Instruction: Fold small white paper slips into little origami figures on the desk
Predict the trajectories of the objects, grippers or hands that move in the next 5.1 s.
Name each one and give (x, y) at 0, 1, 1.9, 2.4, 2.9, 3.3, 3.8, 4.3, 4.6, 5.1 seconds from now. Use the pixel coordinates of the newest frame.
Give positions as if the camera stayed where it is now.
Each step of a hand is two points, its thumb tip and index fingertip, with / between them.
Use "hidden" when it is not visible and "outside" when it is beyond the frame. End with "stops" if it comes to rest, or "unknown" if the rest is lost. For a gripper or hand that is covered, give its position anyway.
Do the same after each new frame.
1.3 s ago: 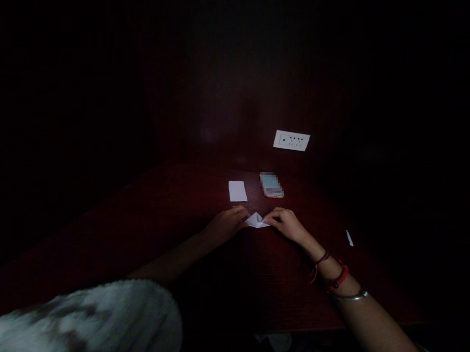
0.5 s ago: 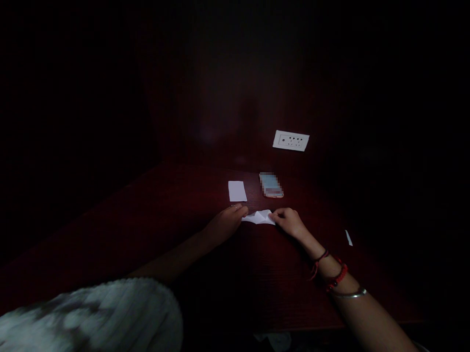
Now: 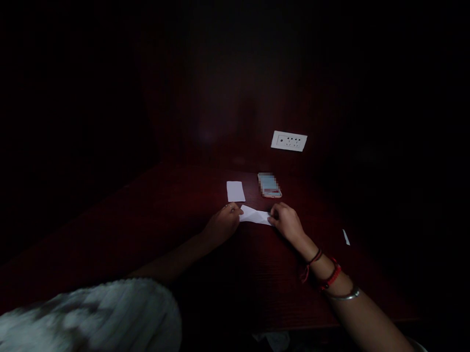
creased white origami paper: (254, 216) (255, 219) (254, 220) (254, 221) (254, 220) (250, 223) (252, 224) (251, 224) (250, 229) (248, 231)
left hand: (239, 217)/(245, 216) (244, 221)/(250, 212) (244, 224)/(249, 212) (246, 221)/(251, 205) (247, 225)/(252, 209) (242, 222)/(250, 209) (249, 235)/(252, 223) (250, 233)/(252, 212) (251, 234)/(254, 213) (248, 229)/(249, 215)
right hand: (271, 219)/(271, 216) (265, 227)/(264, 212) (266, 226)/(263, 214) (269, 216)/(269, 201) (269, 225)/(266, 208) (266, 219)/(264, 207) (266, 214)/(266, 203) (261, 217)/(260, 206) (258, 222)/(256, 210) (256, 226)/(254, 209)

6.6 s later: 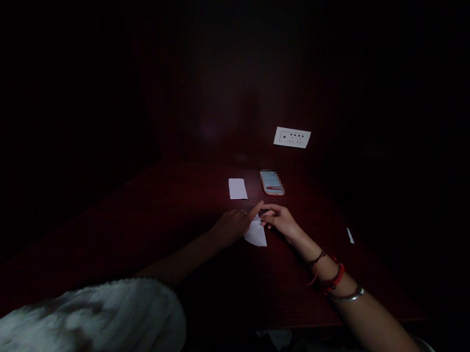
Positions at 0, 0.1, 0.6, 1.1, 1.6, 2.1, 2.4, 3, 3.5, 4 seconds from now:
left hand: (249, 222)/(261, 203) (247, 220)/(259, 202) (242, 216)/(251, 201) (243, 218)/(251, 203) (248, 223)/(255, 207) (249, 225)/(255, 206) (247, 224)/(255, 206) (255, 223)/(254, 204) (244, 222)/(253, 200) (245, 213)/(250, 212)
right hand: (262, 218)/(260, 208) (263, 218)/(260, 209) (259, 222)/(258, 209) (260, 220)/(255, 225) (259, 219)/(261, 230) (261, 215)/(257, 219) (261, 217)/(255, 212) (261, 220)/(254, 216) (260, 219)/(254, 216) (263, 215)/(259, 213)

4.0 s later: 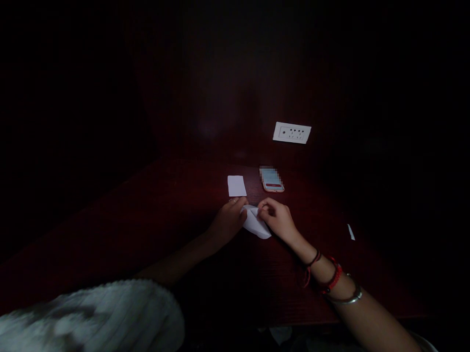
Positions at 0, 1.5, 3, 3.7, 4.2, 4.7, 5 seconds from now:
left hand: (244, 211)/(249, 210) (248, 217)/(253, 210) (256, 213)/(259, 211) (254, 211)/(254, 212) (252, 209)/(254, 212) (255, 210)/(256, 211) (256, 211)/(255, 210)

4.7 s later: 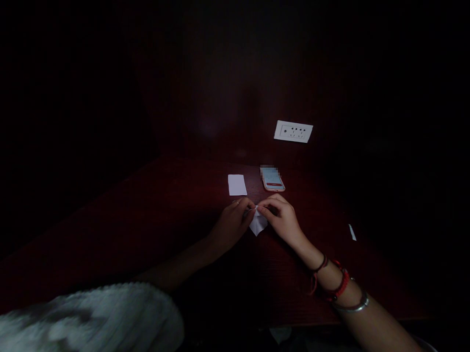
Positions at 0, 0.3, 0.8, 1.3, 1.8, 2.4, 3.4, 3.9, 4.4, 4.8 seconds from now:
creased white origami paper: (258, 221) (256, 219) (258, 223) (254, 226) (251, 230) (252, 231) (256, 228) (254, 223) (256, 231) (253, 232)
left hand: (255, 210)/(256, 211) (257, 211)/(256, 210) (259, 216)/(258, 209) (253, 213)/(253, 214) (253, 217)/(253, 219) (253, 219)/(254, 217) (254, 212)/(255, 216) (250, 209)/(251, 214) (252, 217)/(253, 220) (250, 215)/(251, 221)

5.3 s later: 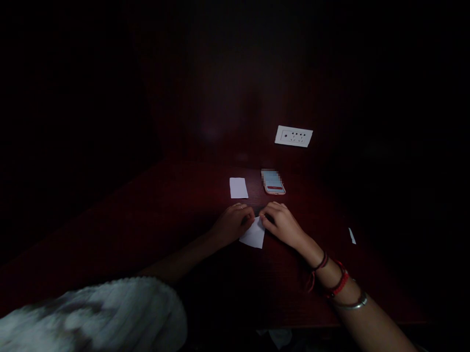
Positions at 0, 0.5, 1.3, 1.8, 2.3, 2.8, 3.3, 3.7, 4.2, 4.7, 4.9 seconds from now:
creased white origami paper: (253, 233) (254, 234) (254, 230) (255, 232) (255, 233) (256, 234) (255, 235) (268, 226) (261, 237) (265, 228) (261, 221)
left hand: (253, 218)/(253, 222) (253, 219)/(253, 223) (251, 216)/(253, 220) (258, 218)/(258, 220) (257, 219)/(258, 222) (258, 219)/(258, 223) (257, 220)/(258, 225) (241, 215)/(244, 216) (253, 230)/(262, 229) (252, 232)/(257, 232) (251, 232)/(252, 232)
right hand: (263, 217)/(261, 219) (260, 221)/(259, 222) (275, 211)/(271, 209) (266, 215)/(264, 218) (267, 217)/(266, 219) (267, 218)/(267, 221) (266, 220)/(265, 222) (281, 212)/(280, 215) (268, 220)/(266, 224) (269, 229)/(268, 220) (271, 217)/(273, 206)

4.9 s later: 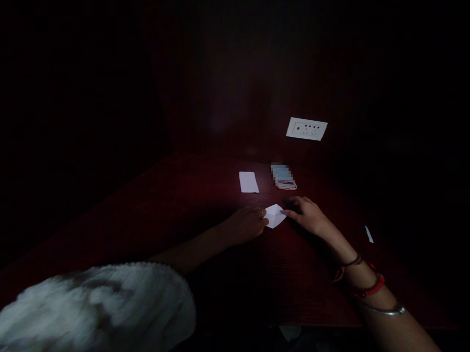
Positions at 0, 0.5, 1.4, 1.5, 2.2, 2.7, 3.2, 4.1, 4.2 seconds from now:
left hand: (264, 226)/(265, 226) (265, 222)/(267, 200) (265, 221)/(274, 200) (266, 220)/(273, 199) (266, 221)/(271, 196) (266, 222)/(271, 195) (267, 220)/(274, 196) (269, 218)/(274, 207) (269, 217)/(274, 208)
right hand: (286, 211)/(287, 200) (280, 207)/(276, 195) (279, 211)/(279, 199) (279, 212)/(278, 199) (281, 210)/(279, 198) (279, 214)/(276, 202) (278, 215)/(276, 203) (280, 214)/(275, 207) (281, 215)/(276, 210)

